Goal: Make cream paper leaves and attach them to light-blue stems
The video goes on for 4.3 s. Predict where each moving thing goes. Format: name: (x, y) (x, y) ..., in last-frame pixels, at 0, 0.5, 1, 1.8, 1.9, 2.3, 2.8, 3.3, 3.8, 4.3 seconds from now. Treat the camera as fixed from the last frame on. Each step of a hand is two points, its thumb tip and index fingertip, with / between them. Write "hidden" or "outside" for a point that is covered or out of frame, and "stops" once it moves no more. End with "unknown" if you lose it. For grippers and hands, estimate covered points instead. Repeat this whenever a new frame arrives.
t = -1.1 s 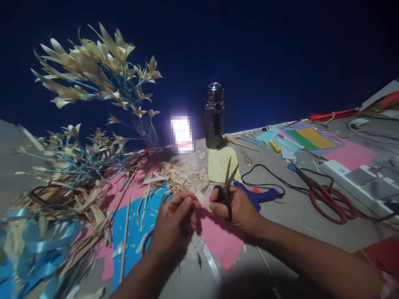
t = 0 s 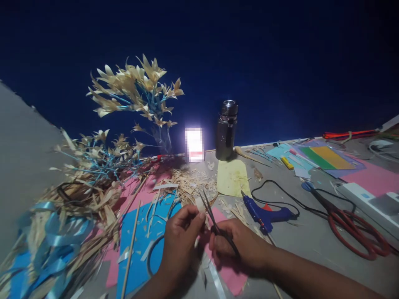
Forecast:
small black scissors: (215, 225) (214, 229) (214, 229) (219, 218) (226, 203) (233, 203) (215, 234) (217, 236) (216, 234) (217, 229)
cream paper leaf piece: (200, 206) (199, 209) (199, 209) (201, 211) (204, 214) (207, 218) (190, 213) (190, 214) (189, 211) (190, 208)
left hand: (205, 212)/(200, 220) (205, 213)/(201, 220) (205, 213)/(202, 222) (199, 213)/(195, 220) (204, 217)/(197, 225) (209, 216)/(201, 222) (193, 210)/(186, 218) (194, 213)/(184, 219) (192, 208)/(188, 213) (195, 206)/(189, 209)
right hand: (206, 245)/(214, 255) (208, 255)/(217, 262) (209, 253)/(217, 263) (212, 235)/(221, 250) (215, 224)/(218, 228) (216, 227)/(219, 221) (215, 254)/(226, 273) (213, 263)/(230, 273) (214, 261)/(229, 268) (212, 252)/(231, 259)

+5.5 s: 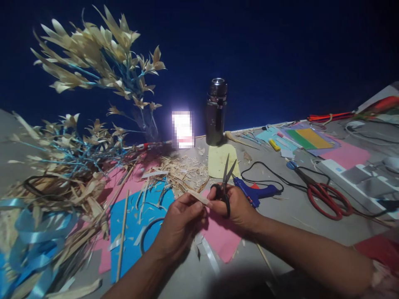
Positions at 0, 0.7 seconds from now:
small black scissors: (223, 186) (206, 212)
cream paper leaf piece: (199, 197) (192, 201)
left hand: (207, 204)/(205, 204) (196, 210)/(190, 210)
right hand: (204, 209)/(211, 200) (202, 230)/(215, 245)

